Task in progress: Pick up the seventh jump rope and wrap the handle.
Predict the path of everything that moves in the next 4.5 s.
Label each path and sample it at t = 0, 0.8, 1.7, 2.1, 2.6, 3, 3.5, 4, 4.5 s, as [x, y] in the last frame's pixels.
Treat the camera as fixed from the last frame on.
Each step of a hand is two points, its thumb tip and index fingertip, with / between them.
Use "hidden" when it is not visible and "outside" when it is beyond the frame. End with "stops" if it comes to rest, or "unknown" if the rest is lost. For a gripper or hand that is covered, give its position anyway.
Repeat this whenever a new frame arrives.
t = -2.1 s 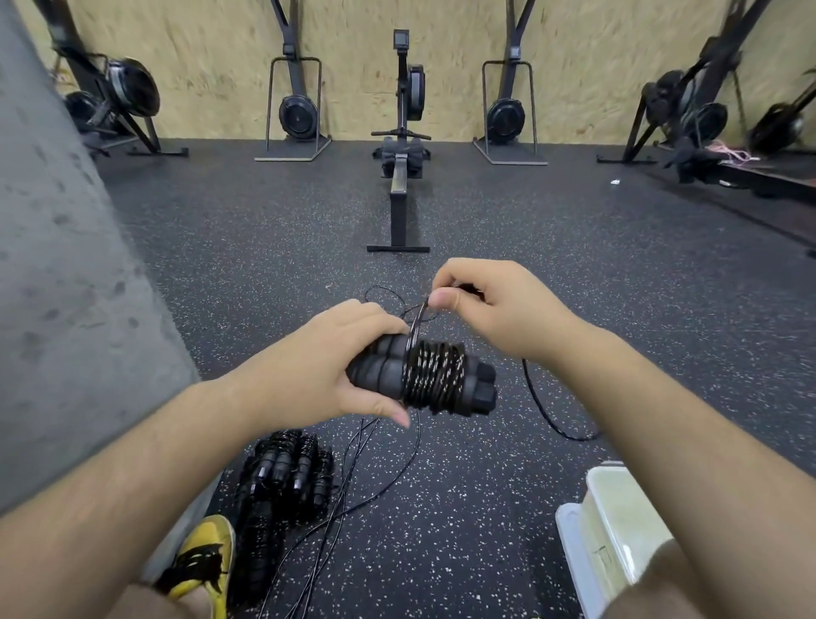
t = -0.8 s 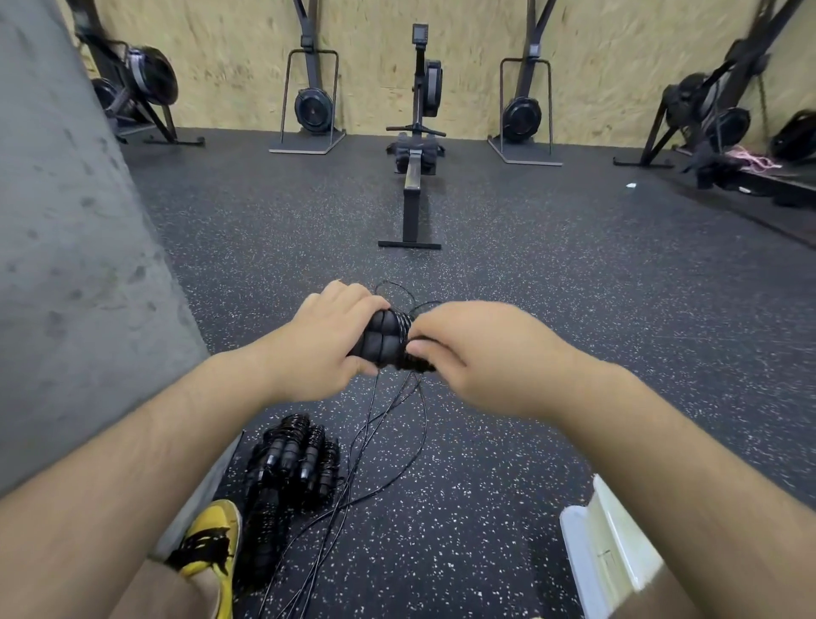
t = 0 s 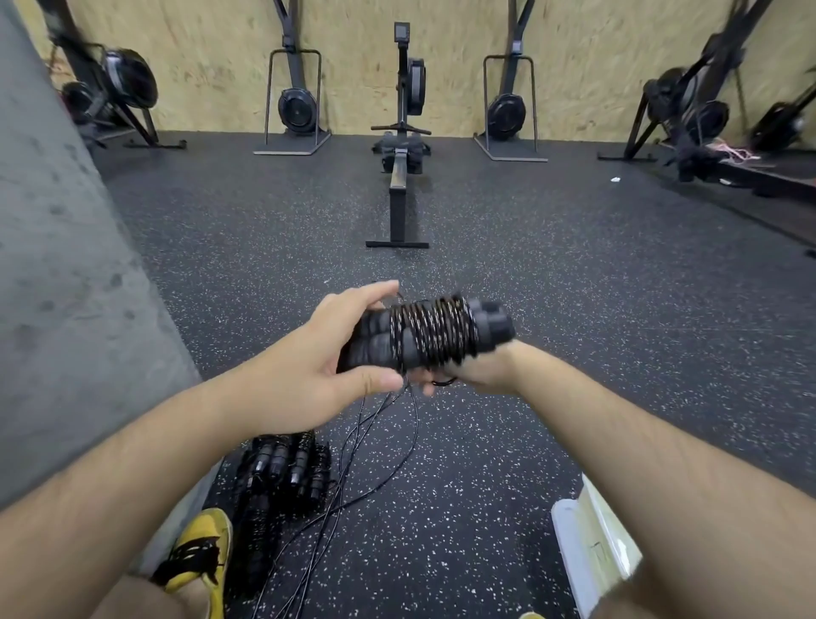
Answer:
black jump rope wound around its handles: [426, 334] [354, 242] [330, 245] [336, 247] [340, 253] [336, 249] [346, 252] [341, 255] [343, 239]
left hand: [398, 378]/[399, 287] [350, 277]/[370, 229] [303, 234]/[309, 187] [309, 238]/[315, 193] [334, 275]/[328, 200] [339, 279]/[322, 193] [340, 301]/[334, 203] [352, 301]/[325, 202] [339, 273]/[332, 195]
right hand: [424, 361]/[422, 371] [347, 320]/[347, 306] [393, 279]/[378, 228] [388, 300]/[369, 269] [381, 288]/[362, 268] [378, 288]/[356, 269] [381, 293]/[362, 281] [377, 295]/[355, 288] [362, 293]/[356, 275]

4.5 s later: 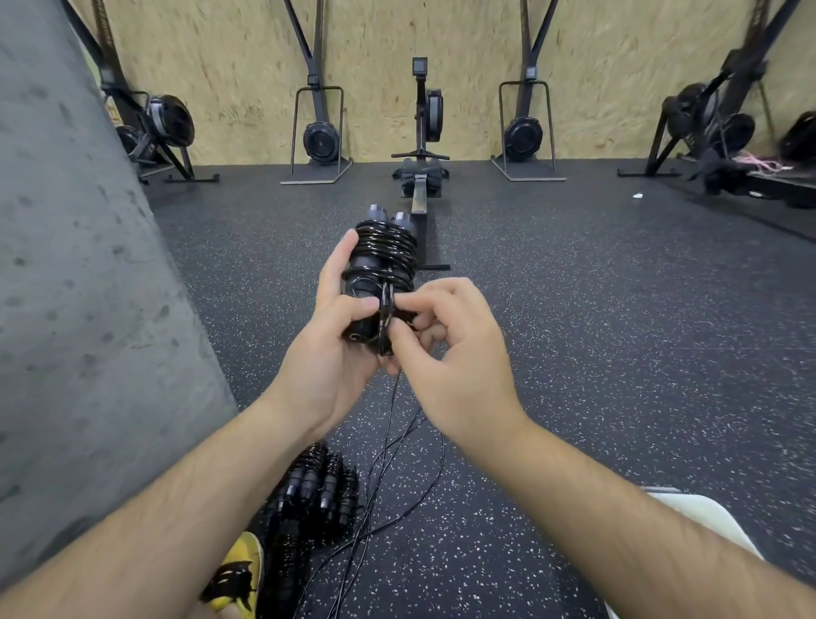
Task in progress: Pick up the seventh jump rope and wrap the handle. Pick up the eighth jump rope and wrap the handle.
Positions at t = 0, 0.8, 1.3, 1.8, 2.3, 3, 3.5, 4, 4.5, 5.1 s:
black jump rope wound around its handles: [381, 274] [356, 297] [325, 305] [315, 342] [311, 482] [321, 572] [317, 565] [313, 574] stops
black jump rope with foam handles: [376, 482] [376, 482] [376, 482] [376, 482] [376, 482] [376, 482] [376, 482] [376, 482] [410, 510] [414, 496]
black jump rope with foam handles: hidden hidden hidden hidden hidden hidden hidden [394, 470] [394, 470] [406, 525]
left hand: [377, 306]/[369, 234] [378, 344]/[354, 263] [332, 371]/[311, 286] [297, 384]/[299, 332] [296, 520]/[302, 479] [306, 603]/[298, 560] [300, 591]/[293, 553] [365, 594]/[358, 578] [406, 596]/[404, 583] [407, 547]/[417, 565]
right hand: [399, 325]/[394, 308] [376, 320]/[378, 304] [307, 348]/[338, 306] [305, 373]/[324, 346] [308, 507]/[323, 482] [335, 589]/[331, 570] [334, 568]/[349, 563] [400, 572]/[409, 546] [406, 590]/[409, 587] [407, 525]/[403, 532]

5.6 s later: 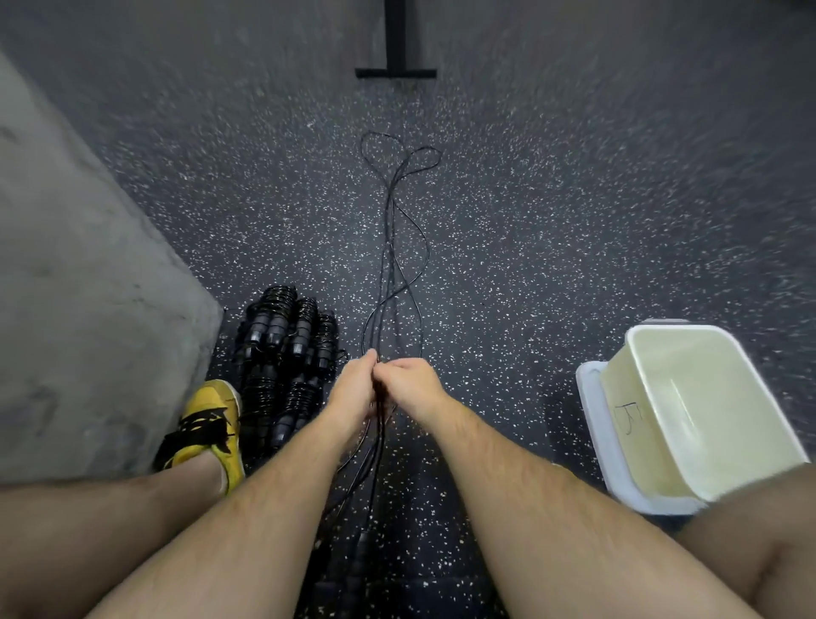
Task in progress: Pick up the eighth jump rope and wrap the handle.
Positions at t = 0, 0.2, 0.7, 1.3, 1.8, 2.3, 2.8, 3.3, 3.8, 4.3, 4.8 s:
black jump rope with foam handles: [380, 357] [381, 350] [384, 267] [462, 246] [423, 255] [481, 236] [417, 268] [465, 262] [444, 278] [420, 288] [447, 271]
black jump rope with foam handles: [377, 376] [376, 366] [383, 311] [415, 265] [428, 292] [365, 381] [324, 480] stops
left hand: [373, 352]/[390, 369] [383, 344]/[393, 353] [386, 179]/[395, 215] [339, 127]/[355, 144] [417, 135]/[417, 159] [366, 175]/[377, 194] [455, 137]/[475, 136] [400, 76]/[432, 118] [453, 203]/[485, 211] [445, 134]/[466, 135] [407, 23]/[460, 117]
right hand: [375, 376]/[373, 392] [377, 380]/[374, 387] [362, 232]/[388, 252] [520, 103]/[507, 130] [427, 127]/[430, 136] [451, 66]/[443, 86] [467, 132]/[450, 169] [448, 148]/[421, 171] [456, 60]/[430, 88] [482, 180]/[452, 220] [412, 98]/[391, 135]

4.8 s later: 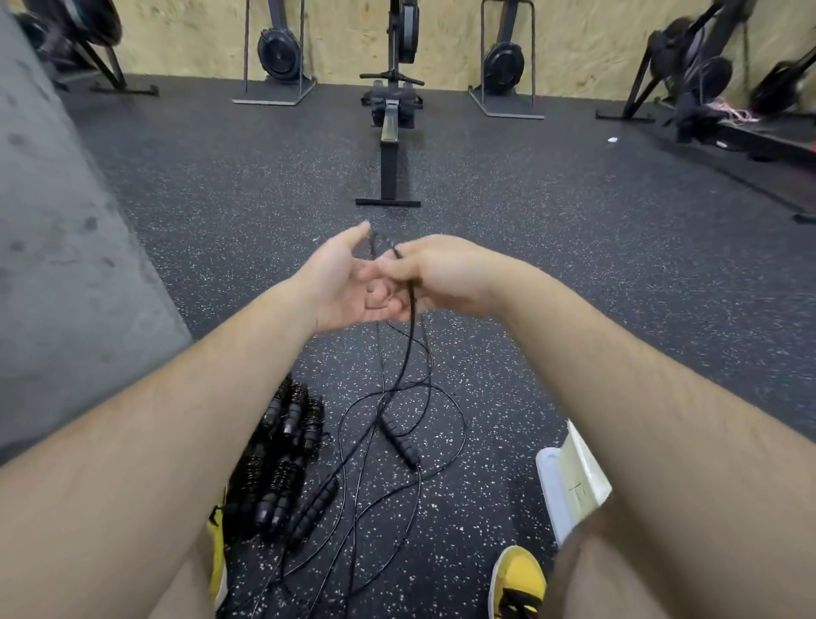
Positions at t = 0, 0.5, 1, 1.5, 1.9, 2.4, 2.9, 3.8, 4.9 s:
black jump rope with foam handles: [405, 364] [399, 370] [368, 344] [380, 355] [348, 352] [344, 339] [367, 340] [371, 328] [369, 333]
left hand: [380, 228]/[411, 274] [399, 245]/[396, 267] [361, 266]/[369, 283] [374, 217]/[388, 237] [355, 223]/[376, 246] [368, 224]/[388, 231] [379, 262]/[392, 281] [382, 221]/[395, 236] [374, 208]/[392, 243]
right hand: [380, 270]/[369, 286] [406, 305]/[429, 259] [398, 227]/[399, 258] [373, 315]/[376, 298] [356, 277]/[353, 288] [355, 265]/[348, 266] [402, 229]/[402, 226] [381, 322]/[370, 310] [373, 271]/[370, 288]

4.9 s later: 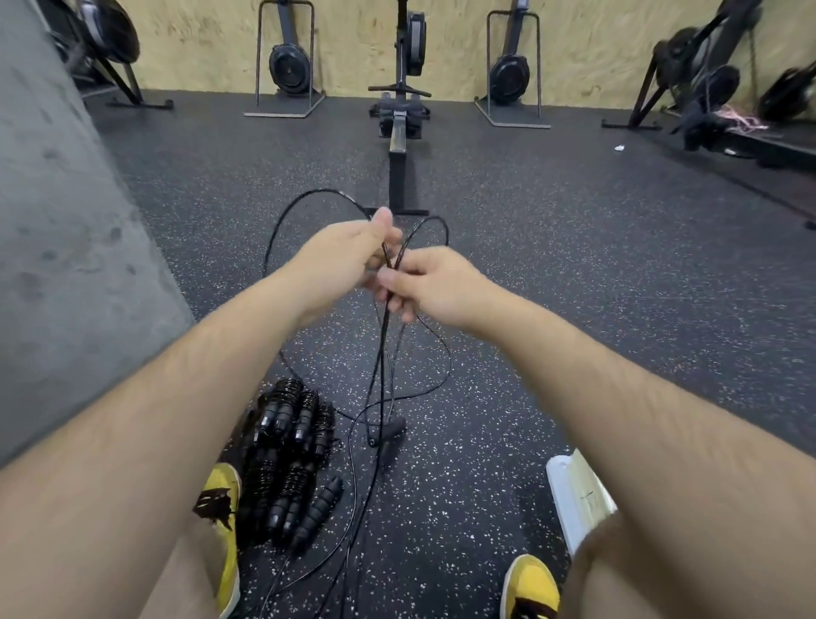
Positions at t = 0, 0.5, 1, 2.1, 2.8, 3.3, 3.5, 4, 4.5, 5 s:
black jump rope with foam handles: [383, 338] [393, 337] [365, 355] [399, 355] [388, 367] [392, 368] [381, 366] [386, 347] [396, 339] [387, 344]
left hand: [388, 218]/[405, 251] [381, 247]/[394, 266] [372, 207]/[400, 237] [381, 222]/[398, 219] [396, 284]/[397, 302] [374, 233]/[389, 247] [394, 307]/[405, 307] [388, 249]/[396, 265] [391, 258]/[397, 257] [375, 233]/[383, 246]
right hand: [387, 278]/[384, 294] [400, 271]/[385, 265] [357, 291]/[358, 307] [388, 293]/[387, 296] [395, 224]/[402, 249] [388, 272]/[398, 289] [389, 241]/[394, 259] [390, 320]/[389, 315] [388, 277]/[396, 279] [359, 357]/[367, 334]

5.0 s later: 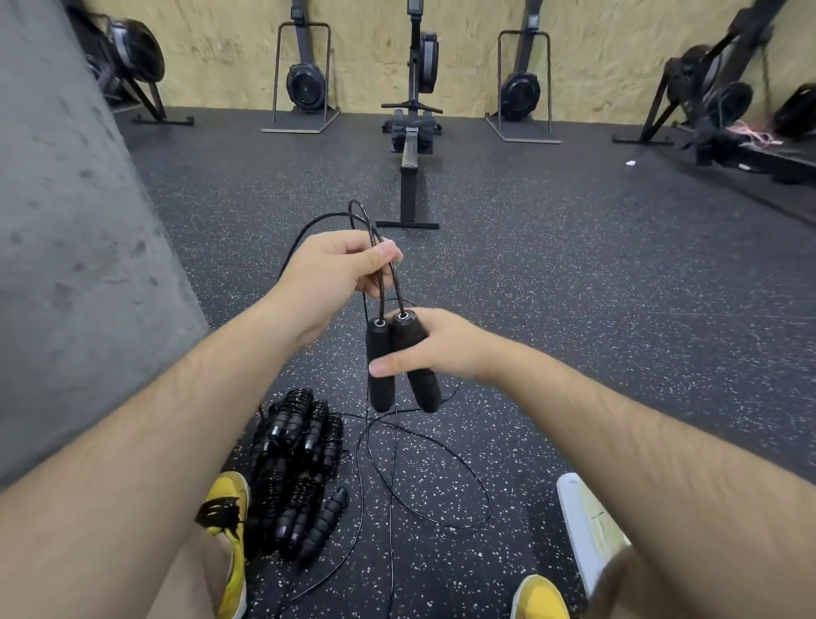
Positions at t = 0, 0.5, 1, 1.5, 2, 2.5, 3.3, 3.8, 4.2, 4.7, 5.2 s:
black jump rope with foam handles: [399, 357] [421, 368] [430, 339] [401, 293] [409, 278] [387, 224] [371, 250] [394, 269] [400, 275] [394, 280] [406, 321]
black jump rope wound around its handles: [291, 420] [291, 420] [291, 420] [291, 420] [291, 420] [291, 420] [322, 403] [382, 390] stops
left hand: [389, 250]/[396, 263] [361, 278]/[365, 274] [390, 346]/[397, 303] [386, 321]/[381, 255] [386, 300]/[388, 272] [382, 250]/[357, 230] [373, 287]/[370, 211] [398, 309]/[390, 230] [404, 296]/[393, 228] [404, 305]/[385, 261] [417, 346]/[404, 298]
right hand: [371, 369]/[379, 347] [378, 364]/[395, 357] [392, 357]/[413, 333] [433, 319]/[426, 285] [434, 287]/[430, 260] [324, 341]/[338, 287] [417, 268]/[417, 290] [441, 251]/[459, 284] [423, 273]/[443, 280] [418, 263]/[427, 274] [433, 267]/[437, 270]

